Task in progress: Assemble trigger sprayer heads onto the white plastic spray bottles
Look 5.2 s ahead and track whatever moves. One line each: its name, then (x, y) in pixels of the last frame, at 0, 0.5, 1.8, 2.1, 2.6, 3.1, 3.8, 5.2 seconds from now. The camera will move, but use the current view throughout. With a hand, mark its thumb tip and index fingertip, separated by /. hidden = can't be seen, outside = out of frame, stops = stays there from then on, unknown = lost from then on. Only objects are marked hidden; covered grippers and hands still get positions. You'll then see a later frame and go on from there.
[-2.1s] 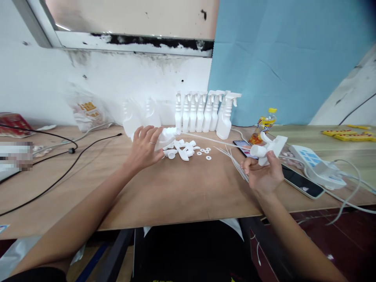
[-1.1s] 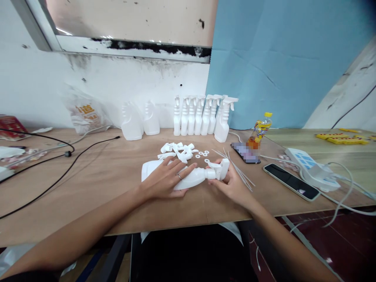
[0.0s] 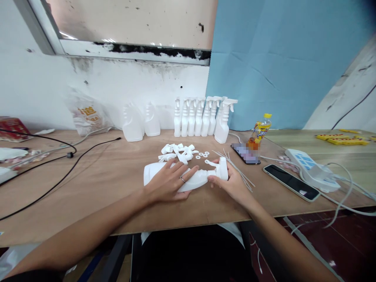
white plastic spray bottle: (175, 176) (175, 176) (166, 177) (168, 175) (195, 168) (202, 128) (215, 124) (214, 128)
white trigger sprayer head with tube: (220, 170) (222, 172) (218, 177) (219, 180) (253, 160) (206, 96) (220, 101) (219, 101)
small white ring washer: hidden hidden hidden hidden hidden (207, 161) hidden (195, 171)
left hand: (194, 190)/(202, 168) (194, 191)/(203, 170) (209, 186)/(205, 175) (212, 189)/(204, 179) (186, 175)/(191, 160) (209, 131)/(203, 128) (225, 132)/(216, 128) (200, 179)/(199, 166)
right hand: (213, 177)/(216, 163) (213, 178)/(215, 179) (205, 185)/(209, 181) (207, 190)/(210, 183) (242, 167)/(243, 152) (215, 164)/(210, 162) (213, 168)/(210, 167) (206, 180)/(198, 175)

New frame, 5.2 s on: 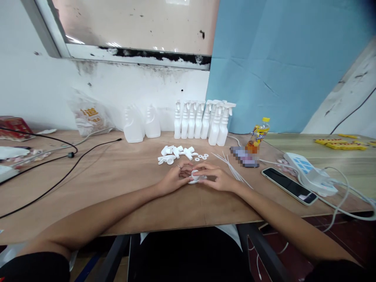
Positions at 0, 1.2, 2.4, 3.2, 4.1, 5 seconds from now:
white trigger sprayer head: (194, 177) (195, 176) (196, 176) (193, 177) (199, 159) (204, 156)
thin white dip tube: hidden (236, 171) (205, 140) (189, 148) (186, 143) (171, 175)
left hand: (199, 181)/(198, 168) (194, 182)/(199, 174) (195, 183)/(200, 173) (196, 184)/(199, 175) (169, 149)/(167, 144) (146, 135)/(127, 133)
right hand: (205, 182)/(197, 177) (230, 160)/(232, 163) (202, 160)/(202, 165) (195, 171)/(200, 175) (205, 163)/(210, 161) (210, 155)/(210, 156)

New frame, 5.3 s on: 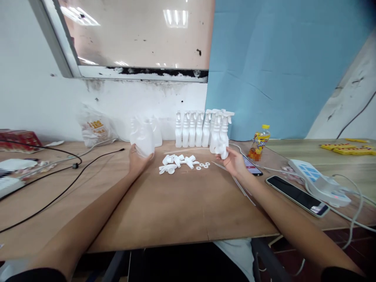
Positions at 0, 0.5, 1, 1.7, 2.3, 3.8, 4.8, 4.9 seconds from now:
white plastic spray bottle: (142, 139) (161, 153) (160, 153) (174, 162) (177, 168) (177, 169) (154, 183) (154, 183)
white trigger sprayer head: (222, 150) (235, 145) (238, 145) (218, 155) (213, 163) (213, 163) (199, 179) (198, 178)
thin white dip tube: (197, 150) (205, 146) (205, 145) (205, 157) hidden hidden hidden hidden
left hand: (156, 154)/(140, 144) (160, 164)/(154, 145) (159, 164)/(154, 145) (168, 174)/(169, 151) (171, 181)/(175, 156) (170, 182)/(174, 157) (194, 187)/(193, 175) (194, 187)/(193, 174)
right hand: (230, 149)/(228, 147) (243, 145)/(240, 142) (245, 145)/(243, 141) (219, 160)/(218, 152) (211, 166)/(214, 160) (210, 165)/(215, 170) (194, 185)/(199, 189) (194, 185)/(199, 189)

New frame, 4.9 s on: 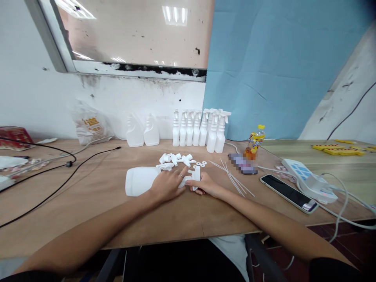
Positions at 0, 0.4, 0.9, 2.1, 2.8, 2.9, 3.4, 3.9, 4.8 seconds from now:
white plastic spray bottle: (150, 180) (177, 167) (193, 134) (204, 136) stops
white trigger sprayer head: (194, 175) (208, 154) (202, 103) (208, 112) stops
white trigger sprayer head: hidden hidden hidden hidden (191, 163) (191, 164) (192, 169) (192, 180) (191, 180)
small white ring washer: hidden hidden hidden (205, 167) (207, 168) (207, 168) (205, 163) (193, 175) hidden
left hand: (190, 185)/(190, 172) (191, 177)/(190, 151) (193, 143)/(189, 141) (210, 146)/(205, 141) (195, 160)/(196, 158) (195, 163)/(195, 160) (189, 175)/(195, 170) (190, 181)/(196, 175) (193, 187)/(195, 178)
right hand: (190, 183)/(195, 187) (207, 163)/(207, 162) (214, 158)/(213, 155) (209, 171)/(207, 171) (211, 171)/(210, 170) (211, 171)/(210, 170) (209, 168)/(209, 170) (203, 179)/(196, 178) (218, 164)/(217, 162)

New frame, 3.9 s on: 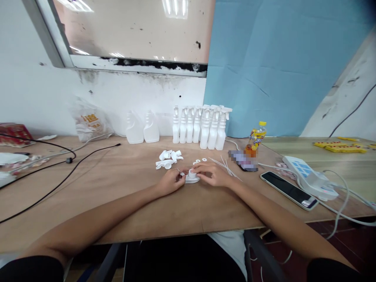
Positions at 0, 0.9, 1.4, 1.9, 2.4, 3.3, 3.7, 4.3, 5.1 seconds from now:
white trigger sprayer head: (192, 177) (190, 177) (189, 178) (191, 179) (191, 179) (191, 179) (191, 179) (189, 172) (231, 140)
thin white dip tube: hidden (229, 172) (239, 153) (231, 140) (216, 144) (204, 141) (191, 138) (173, 146) (196, 146)
left hand: (189, 177)/(195, 172) (193, 183)/(194, 175) (192, 185)/(195, 176) (193, 185)/(195, 179) (193, 186)/(199, 172) (193, 185)/(199, 171) (193, 185)/(199, 172) (196, 176)/(194, 168) (164, 127)/(151, 118)
right hand: (203, 176)/(196, 174) (217, 160)/(217, 159) (223, 153)/(221, 151) (221, 146)/(217, 147) (203, 163)/(201, 168) (196, 171)/(198, 174) (195, 172)/(199, 175) (201, 178)/(192, 163) (234, 139)/(231, 141)

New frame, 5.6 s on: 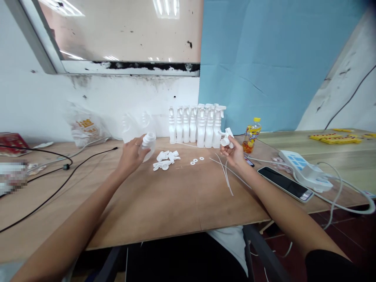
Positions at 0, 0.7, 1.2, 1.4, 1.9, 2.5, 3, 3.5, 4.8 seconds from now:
white plastic spray bottle: (147, 146) (143, 161) (149, 175) (149, 175) (148, 176) (149, 176) (150, 177) (146, 180) (187, 137)
white trigger sprayer head: (227, 139) (220, 140) (195, 166) (194, 167) (193, 168) (194, 169) (195, 168) (192, 171) (186, 109)
left hand: (153, 148)/(151, 137) (160, 164)/(167, 152) (177, 180)/(181, 167) (177, 179)/(180, 168) (178, 180)/(181, 169) (179, 182)/(182, 170) (180, 182)/(182, 170) (182, 186)/(183, 170) (194, 136)/(187, 135)
right hand: (232, 136)/(228, 142) (225, 140)/(222, 145) (193, 174)/(190, 167) (190, 176)/(192, 166) (189, 179)/(192, 163) (191, 181)/(191, 167) (188, 172)/(195, 177) (186, 176)/(189, 181) unknown

